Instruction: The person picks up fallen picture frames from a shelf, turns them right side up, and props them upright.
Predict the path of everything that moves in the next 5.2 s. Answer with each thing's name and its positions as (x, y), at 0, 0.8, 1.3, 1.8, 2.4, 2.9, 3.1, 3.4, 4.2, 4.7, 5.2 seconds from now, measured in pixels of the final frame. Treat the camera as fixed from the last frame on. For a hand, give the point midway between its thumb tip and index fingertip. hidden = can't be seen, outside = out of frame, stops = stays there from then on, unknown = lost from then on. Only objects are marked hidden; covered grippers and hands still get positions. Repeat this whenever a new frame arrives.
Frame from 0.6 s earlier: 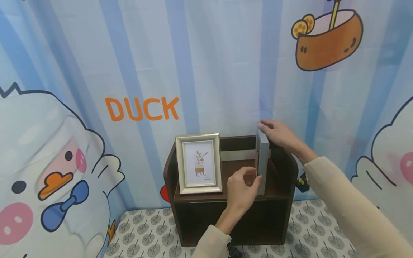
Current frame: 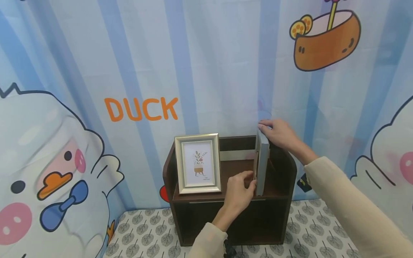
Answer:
silver picture frame with pink flower print: (261, 161) (256, 162) (252, 163) (250, 164) (250, 164) (250, 161) (250, 161) (251, 161) (252, 162) stops
left hand: (251, 172) (234, 171) (229, 173) (227, 175) (236, 179) (247, 172) (251, 171) (253, 172) (250, 173) (245, 172) (240, 169)
right hand: (253, 125) (245, 125) (237, 127) (231, 130) (233, 126) (242, 127) (238, 127) (234, 131) (242, 126) (248, 126) (252, 125)

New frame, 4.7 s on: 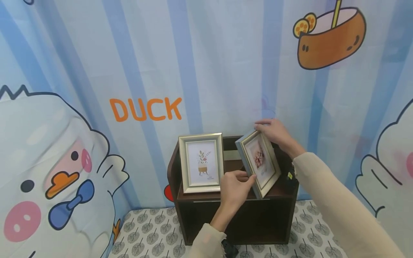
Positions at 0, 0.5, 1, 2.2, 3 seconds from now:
left hand: (249, 171) (244, 168) (238, 164) (236, 162) (231, 163)
right hand: (251, 125) (256, 125) (262, 125) (268, 130) (270, 131)

